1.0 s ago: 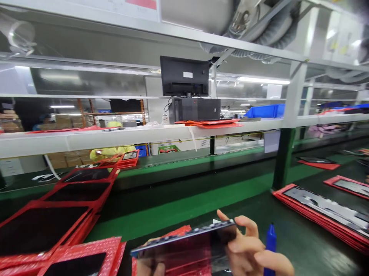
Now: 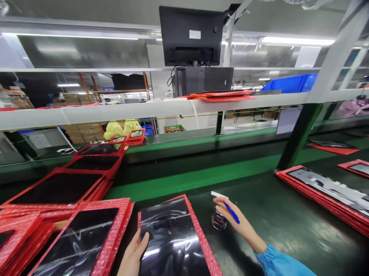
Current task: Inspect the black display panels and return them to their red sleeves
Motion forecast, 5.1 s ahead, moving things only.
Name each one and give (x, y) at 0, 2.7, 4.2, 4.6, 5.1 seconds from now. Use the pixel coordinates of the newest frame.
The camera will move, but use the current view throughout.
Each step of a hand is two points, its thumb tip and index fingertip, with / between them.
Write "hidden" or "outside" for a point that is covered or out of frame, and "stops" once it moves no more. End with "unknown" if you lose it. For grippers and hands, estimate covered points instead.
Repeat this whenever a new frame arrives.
blue pen: (231, 212) (209, 254) (239, 231) (236, 212) (223, 205)
black display panel: (172, 244) (58, 269) (82, 217) stops
black display panel: hidden (168, 247) (172, 231) (169, 199) (165, 193)
red bubble-wrap sleeve: (193, 234) (73, 266) (89, 214) stops
left hand: (151, 229)/(150, 223) (79, 226)/(76, 216) (159, 214)/(157, 199) (152, 183)/(144, 169) (149, 184)/(137, 169)
right hand: (217, 206)/(215, 201) (198, 243)/(192, 247) (215, 209)/(206, 209) (204, 187)/(195, 182) (193, 200)/(188, 188)

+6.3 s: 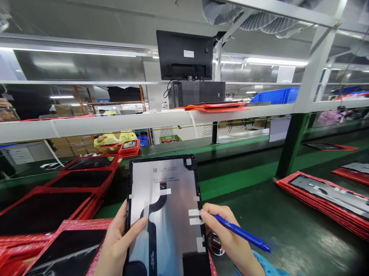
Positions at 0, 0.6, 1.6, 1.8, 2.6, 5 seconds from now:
blue pen: (239, 231) (226, 218) (232, 231) (249, 233) (200, 255) (242, 250)
black display panel: (166, 219) (162, 206) (182, 209) (191, 203) (149, 202) (149, 226)
left hand: (146, 212)/(137, 190) (153, 218)/(155, 213) (159, 234)/(164, 238) (149, 210)/(147, 213) (105, 206)/(112, 204) (111, 210)/(106, 210)
right hand: (199, 209)/(207, 231) (200, 199)/(197, 188) (211, 224)/(204, 198) (226, 222)/(214, 193) outside/(168, 212) (202, 237)/(193, 238)

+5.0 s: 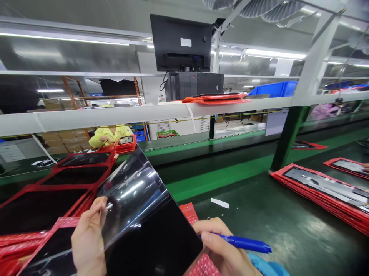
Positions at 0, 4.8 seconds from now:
blue pen: (242, 243) (225, 251)
black display panel: (147, 222) (137, 227)
right hand: (201, 232)/(192, 232) outside/(161, 250)

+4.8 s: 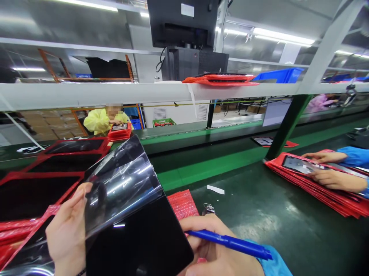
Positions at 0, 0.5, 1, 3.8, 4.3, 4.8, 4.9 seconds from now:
blue pen: (229, 242) (229, 242) (231, 251) (248, 203) (234, 192) (230, 187) (229, 187)
black display panel: (133, 219) (133, 218) (141, 216) (186, 211) (187, 207) (182, 212) (180, 216)
right hand: outside/(160, 241) outside/(159, 238) outside/(165, 228) (222, 187)/(234, 185) (211, 182)/(219, 174) (206, 183)/(213, 175) (206, 183)/(212, 176)

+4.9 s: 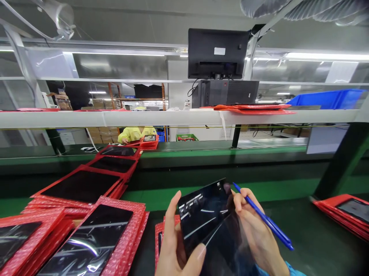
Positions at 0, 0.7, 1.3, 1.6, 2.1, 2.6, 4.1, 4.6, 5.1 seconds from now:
blue pen: (263, 216) (255, 209) (256, 209) (256, 209) (243, 213) (261, 233) hidden hidden outside
black display panel: (212, 232) (213, 238) (213, 240) (212, 241) (214, 242) (192, 270) outside outside outside
red bubble-wrap sleeve: (167, 238) (167, 238) (167, 238) (167, 238) (167, 238) (167, 238) (176, 269) outside outside
left hand: (205, 238)/(171, 193) (181, 211)/(176, 189) (179, 207)/(171, 185) (178, 204)/(171, 184) (179, 207)/(170, 186) (169, 226)/(165, 215) (153, 247)/(154, 234) (70, 239)/(64, 239) (77, 244)/(73, 235)
right hand: (236, 206)/(242, 200) (236, 202)/(236, 193) unknown

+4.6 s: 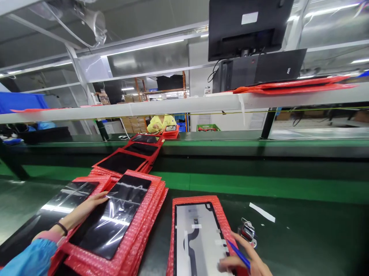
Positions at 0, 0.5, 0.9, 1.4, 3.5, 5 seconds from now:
blue pen: hidden outside outside (261, 275) (273, 216) (270, 217)
black display panel: (112, 215) (116, 222) (119, 219) (119, 219) hidden hidden
black display panel: (199, 242) (199, 252) (199, 252) (202, 250) (217, 179) (211, 169)
red bubble-wrap sleeve: (118, 217) (124, 224) (126, 221) (126, 221) hidden hidden
left hand: (116, 194)/(112, 194) (119, 199)/(117, 193) (157, 230)/(157, 221) (190, 237)/(190, 228) unknown

